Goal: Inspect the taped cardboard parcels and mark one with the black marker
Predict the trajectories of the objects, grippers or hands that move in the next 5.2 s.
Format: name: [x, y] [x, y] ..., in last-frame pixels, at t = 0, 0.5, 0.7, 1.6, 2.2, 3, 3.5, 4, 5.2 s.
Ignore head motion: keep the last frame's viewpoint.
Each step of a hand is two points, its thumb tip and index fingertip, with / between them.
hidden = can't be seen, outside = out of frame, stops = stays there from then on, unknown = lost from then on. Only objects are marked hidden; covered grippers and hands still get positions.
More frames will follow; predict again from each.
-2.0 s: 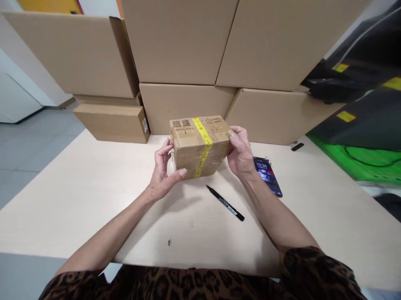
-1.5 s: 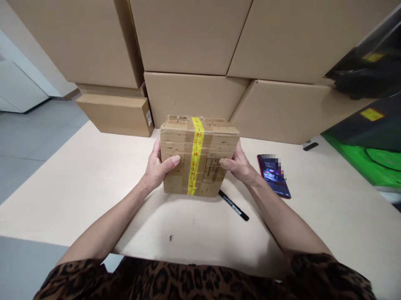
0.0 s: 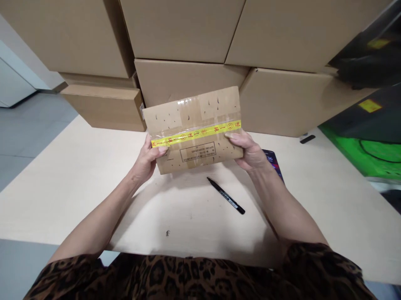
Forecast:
small cardboard parcel with yellow tape: [194, 131] [204, 148] [209, 142] [201, 136] [197, 129] [207, 133] [207, 134] [215, 133] [184, 146]
left hand: [167, 147]/[164, 125] [171, 155]/[170, 127] [173, 152]/[176, 131] [160, 147]/[159, 123] [179, 178]/[176, 136] [186, 177]/[192, 166] [193, 187]/[170, 137] [190, 178]/[176, 134] [174, 153]/[173, 130]
right hand: [226, 136]/[222, 124] [237, 132]/[234, 115] [240, 136]/[251, 105] [248, 125]/[226, 122] [230, 134]/[220, 135] [241, 136]/[232, 135] [241, 138]/[236, 134] [224, 140]/[221, 135] unknown

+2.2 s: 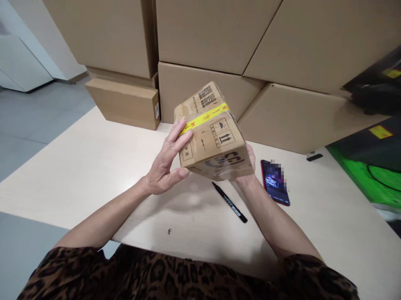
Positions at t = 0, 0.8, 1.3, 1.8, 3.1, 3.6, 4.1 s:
small cardboard parcel with yellow tape: [212, 132] [220, 137] [219, 138] [228, 138] [198, 146] [212, 141] [212, 140]
left hand: [194, 175]/[194, 135] [197, 177]/[207, 166] [203, 187]/[186, 135] [200, 177]/[194, 133] [190, 151]/[188, 130] [187, 160]/[191, 131] [206, 178]/[205, 147]
right hand: [241, 141]/[231, 141] [252, 144]/[242, 142] [251, 146]/[247, 142] [234, 147]/[232, 141] unknown

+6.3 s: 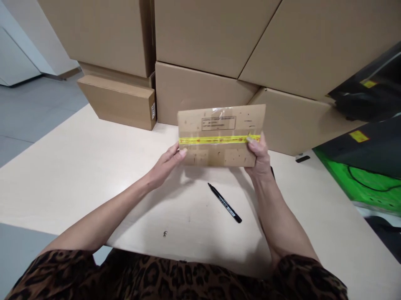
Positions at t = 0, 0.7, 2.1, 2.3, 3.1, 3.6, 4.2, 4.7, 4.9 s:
small cardboard parcel with yellow tape: [221, 137] [203, 157] [219, 168] [231, 180] [216, 134] [229, 146] [219, 156] [211, 166] [211, 171]
left hand: [185, 151]/[191, 139] [193, 191]/[184, 131] [196, 194]/[207, 179] [196, 208]/[206, 187] unknown
right hand: [247, 142]/[249, 128] [209, 174]/[208, 152] [225, 167]/[207, 151] [236, 144]/[223, 140] [315, 169]/[261, 113] [256, 172]/[277, 113] [246, 178]/[252, 134] [243, 170]/[244, 148] [241, 162]/[238, 144]

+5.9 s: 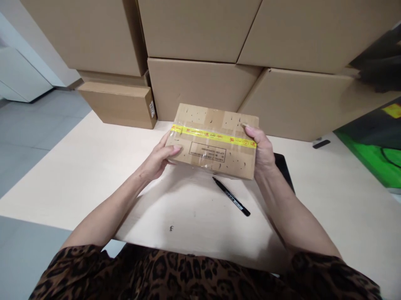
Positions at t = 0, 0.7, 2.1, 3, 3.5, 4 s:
small cardboard parcel with yellow tape: [213, 141] [216, 138] [210, 127] [214, 131] [212, 142] [213, 128]
left hand: [181, 147]/[183, 132] [180, 141]/[184, 145] [163, 131]/[184, 148] [204, 182]/[213, 158] [202, 179]/[220, 167] [211, 168]/[235, 146]

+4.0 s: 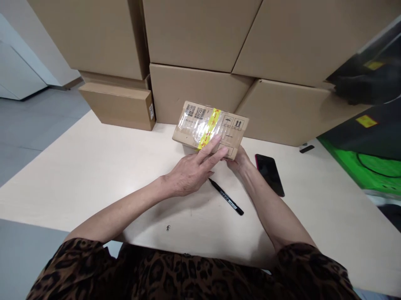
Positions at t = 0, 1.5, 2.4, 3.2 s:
small cardboard parcel with yellow tape: [210, 131] [211, 121] [211, 122] [208, 121]
black marker: [226, 197] [226, 197] [279, 113] [238, 86]
left hand: [208, 168]/[230, 146] [192, 127]/[187, 114] [194, 114]/[192, 104] [196, 115]/[193, 106]
right hand: [222, 136]/[221, 141] [227, 191]/[229, 192] [271, 103]/[264, 116] [214, 88]/[220, 103]

